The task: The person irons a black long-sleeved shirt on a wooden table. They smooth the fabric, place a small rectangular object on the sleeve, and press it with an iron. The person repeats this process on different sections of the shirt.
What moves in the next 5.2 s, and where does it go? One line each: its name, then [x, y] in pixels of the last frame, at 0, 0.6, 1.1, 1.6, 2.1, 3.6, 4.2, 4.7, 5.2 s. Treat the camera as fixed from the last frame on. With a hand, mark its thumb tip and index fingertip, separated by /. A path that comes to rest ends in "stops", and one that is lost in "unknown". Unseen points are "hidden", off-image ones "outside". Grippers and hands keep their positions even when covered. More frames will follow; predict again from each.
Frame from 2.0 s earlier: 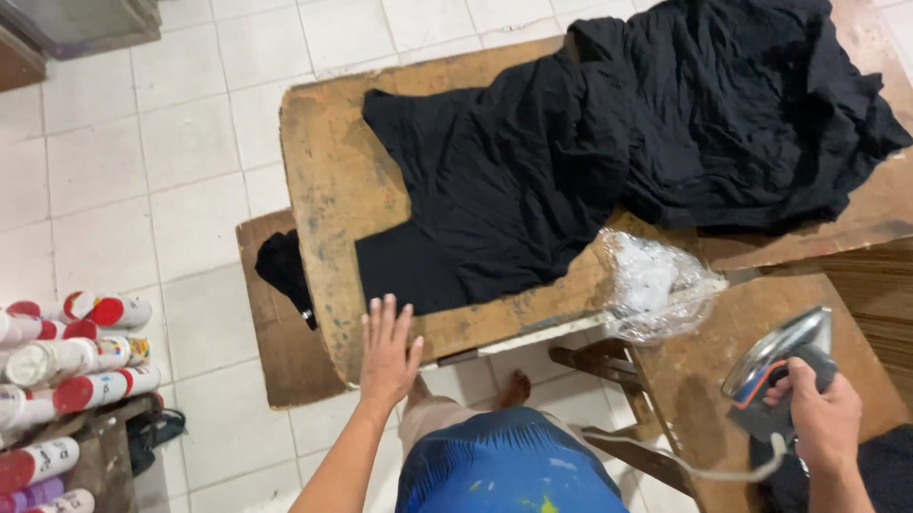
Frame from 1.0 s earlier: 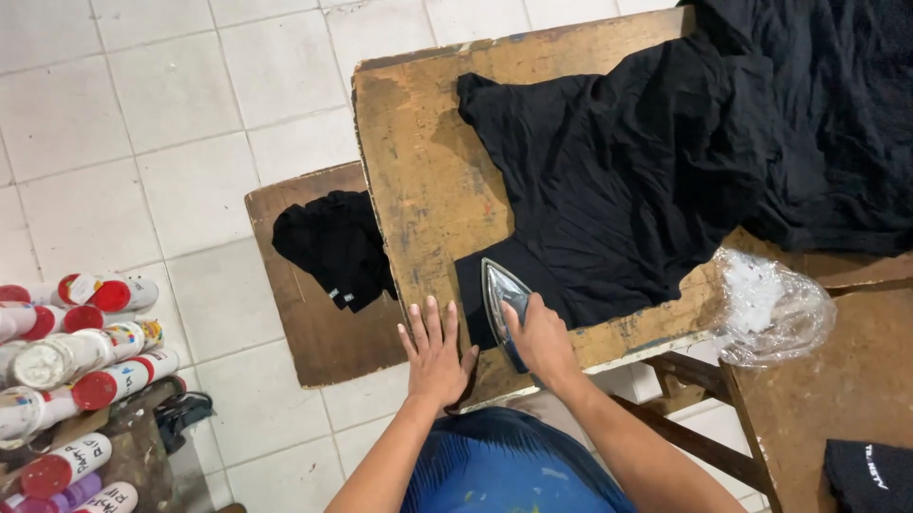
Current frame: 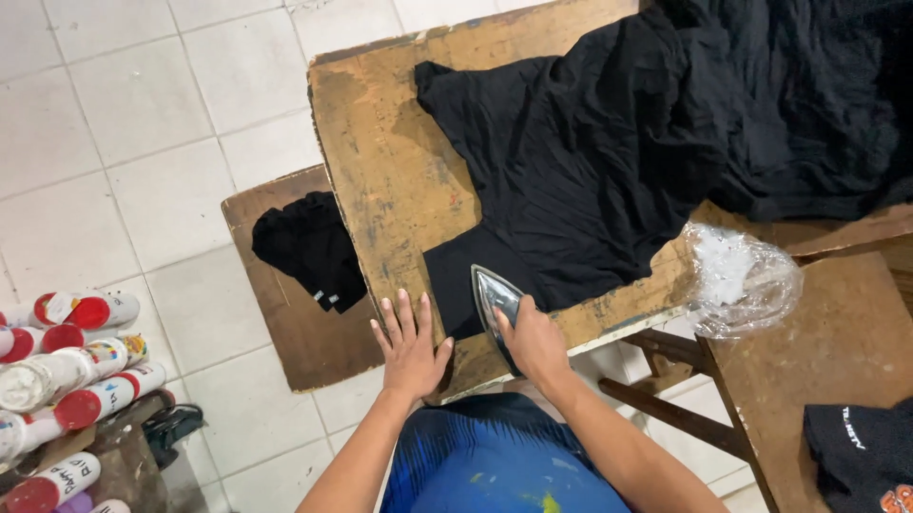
clothes iron: [499, 313] [520, 333] [515, 346] [556, 378] [873, 399] [844, 385] hidden hidden hidden
black long-sleeved shirt: [663, 143] [663, 143] [663, 143] [663, 143] [663, 143] [652, 132] [655, 115] [806, 10] [724, 113]
left hand: [452, 340]/[425, 298] [453, 341]/[425, 299] [453, 341]/[424, 297] [445, 352]/[414, 320] [475, 460]/[456, 457] [458, 325]/[455, 321] [568, 258]/[542, 286] outside [667, 179]/[637, 103]
right hand: [497, 317]/[522, 324] [515, 333]/[540, 341] [511, 358]/[534, 353] [554, 396]/[573, 383] outside/[889, 412] [645, 255]/[652, 268] [811, 110]/[809, 87] unknown

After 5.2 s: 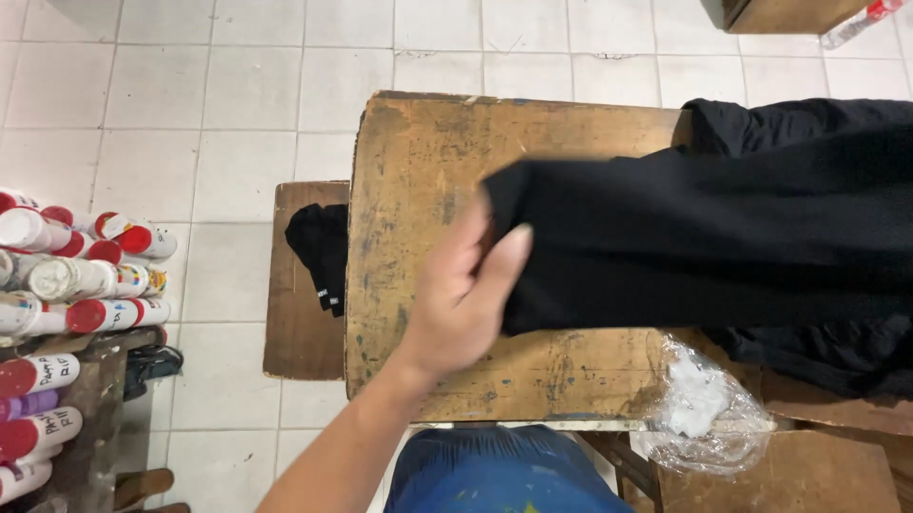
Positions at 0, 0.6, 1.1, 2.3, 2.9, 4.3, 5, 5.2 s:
black long-sleeved shirt: [735, 242] [712, 243] [705, 246] [689, 243] [688, 247] [707, 251] [695, 250] [695, 251]
left hand: [522, 232]/[527, 169] [449, 350]/[447, 338] [461, 358]/[453, 342] [457, 356]/[433, 338] [454, 378]/[465, 356] [453, 375]/[454, 337] [440, 373]/[432, 338] [461, 379]/[460, 341]
right hand: [852, 199]/[894, 231] [618, 276]/[627, 238] [620, 292]/[634, 254] [479, 382]/[470, 336] [476, 352]/[479, 355] [489, 359]/[479, 323] [459, 381]/[452, 336] [459, 383]/[453, 338]

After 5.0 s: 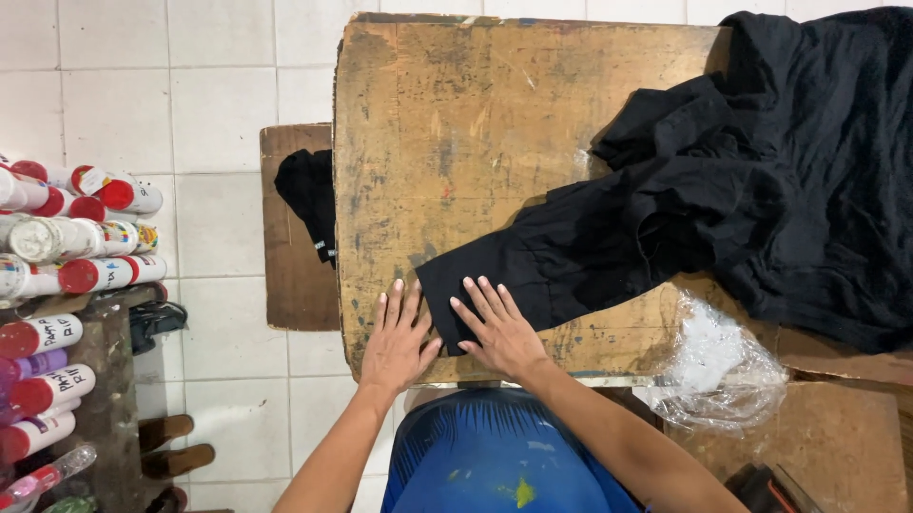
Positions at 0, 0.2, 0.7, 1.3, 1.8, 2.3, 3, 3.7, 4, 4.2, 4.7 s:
black long-sleeved shirt: [720, 200] [721, 201] [728, 201] [730, 204] [716, 200] [733, 186] stops
left hand: [440, 338]/[431, 302] [462, 345]/[460, 306] [461, 344]/[452, 298] [460, 353]/[433, 266] [445, 363]/[402, 279] [343, 412]/[319, 415] [456, 412]/[441, 393] [438, 416]/[437, 403] [481, 396]/[482, 367] [472, 378]/[475, 352] [497, 401]/[506, 380]
right hand: [460, 346]/[451, 301] [460, 348]/[453, 302] [489, 334]/[496, 282] [476, 336]/[486, 284] [464, 345]/[472, 291] [606, 423]/[603, 407] [684, 380]/[702, 402] [717, 386]/[712, 386] [713, 387]/[726, 420] [722, 398]/[712, 422] [684, 433]/[672, 443]

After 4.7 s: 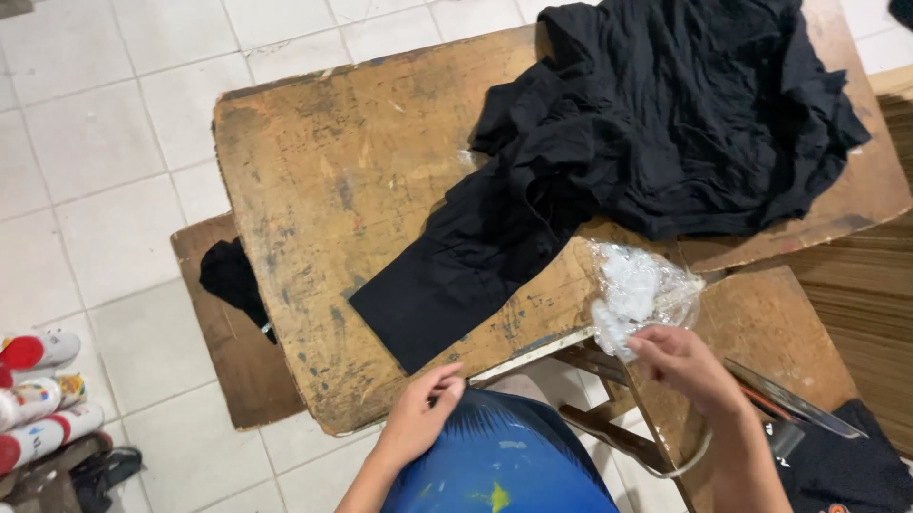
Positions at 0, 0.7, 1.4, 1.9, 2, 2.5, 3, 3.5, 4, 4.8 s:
small rectangular transfer label: [632, 343] [458, 360] [418, 307] [407, 308] stops
left hand: [460, 381]/[466, 363] [460, 376]/[462, 362] [385, 379]/[374, 358] [400, 387]/[378, 359] [403, 386]/[378, 357] [432, 349]/[396, 312] [432, 342]/[392, 307] stops
right hand: [631, 347]/[626, 361] [478, 357]/[459, 331] [434, 316]/[434, 316] [427, 309]/[415, 289] [421, 319]/[404, 292] [422, 322]/[401, 296] stops

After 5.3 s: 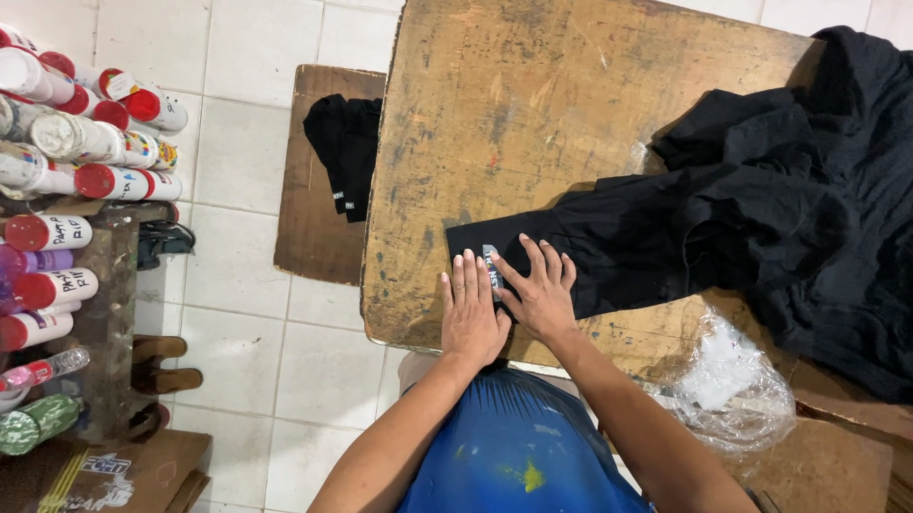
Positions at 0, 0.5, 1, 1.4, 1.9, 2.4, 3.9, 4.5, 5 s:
left hand: [501, 315]/[481, 262] [469, 320]/[445, 274] [462, 325]/[455, 292] [473, 330]/[473, 289] [473, 308]/[475, 275] [473, 309]/[489, 276] [456, 269]/[487, 260] [470, 306]/[495, 285] [468, 305]/[497, 284]
right hand: [496, 292]/[492, 258] [497, 292]/[493, 257] [498, 292]/[496, 258] [498, 291]/[496, 257] [497, 290]/[495, 255] [497, 290]/[495, 256] [534, 326]/[505, 298] [531, 328]/[508, 297] [536, 332]/[519, 299]

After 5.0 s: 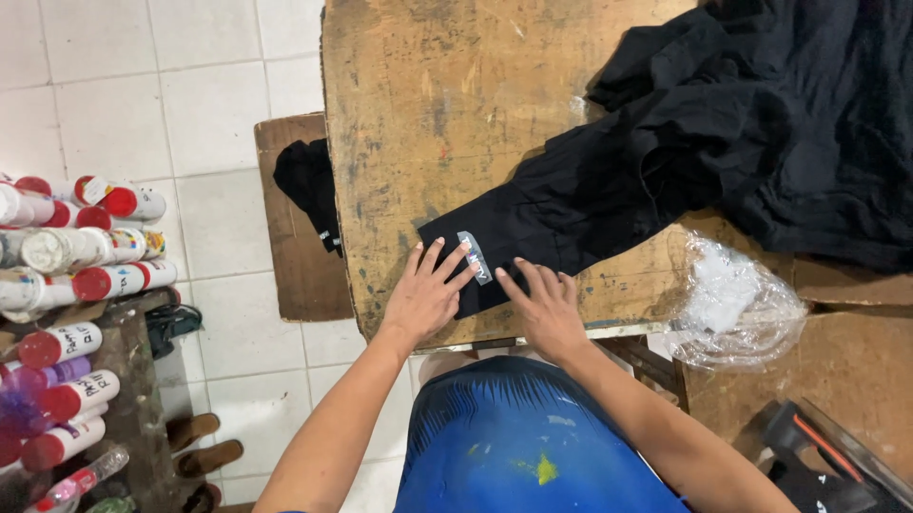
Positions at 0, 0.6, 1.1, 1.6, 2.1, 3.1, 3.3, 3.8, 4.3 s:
clothes iron: [827, 456] [827, 456] outside [824, 501] [512, 322] [497, 308] [492, 297] [484, 278] [481, 277]
small rectangular transfer label: [475, 258] [478, 255] [476, 258] [477, 259] [474, 254] [470, 248] [466, 242] [467, 239] [462, 236]
left hand: [456, 294]/[477, 267] [463, 292]/[480, 264] [460, 296]/[476, 266] [459, 298]/[476, 267] [454, 297]/[476, 267] [447, 284]/[467, 246] [446, 283]/[465, 245] [446, 281]/[460, 241] [447, 276]/[459, 240]
right hand: [526, 301]/[500, 273] [778, 498]/[766, 480] [830, 476]/[816, 487] [768, 385]/[759, 413] [514, 324]/[544, 327] [506, 315]/[535, 325] [496, 305]/[525, 314] [493, 298]/[521, 311] [494, 289]/[523, 301]

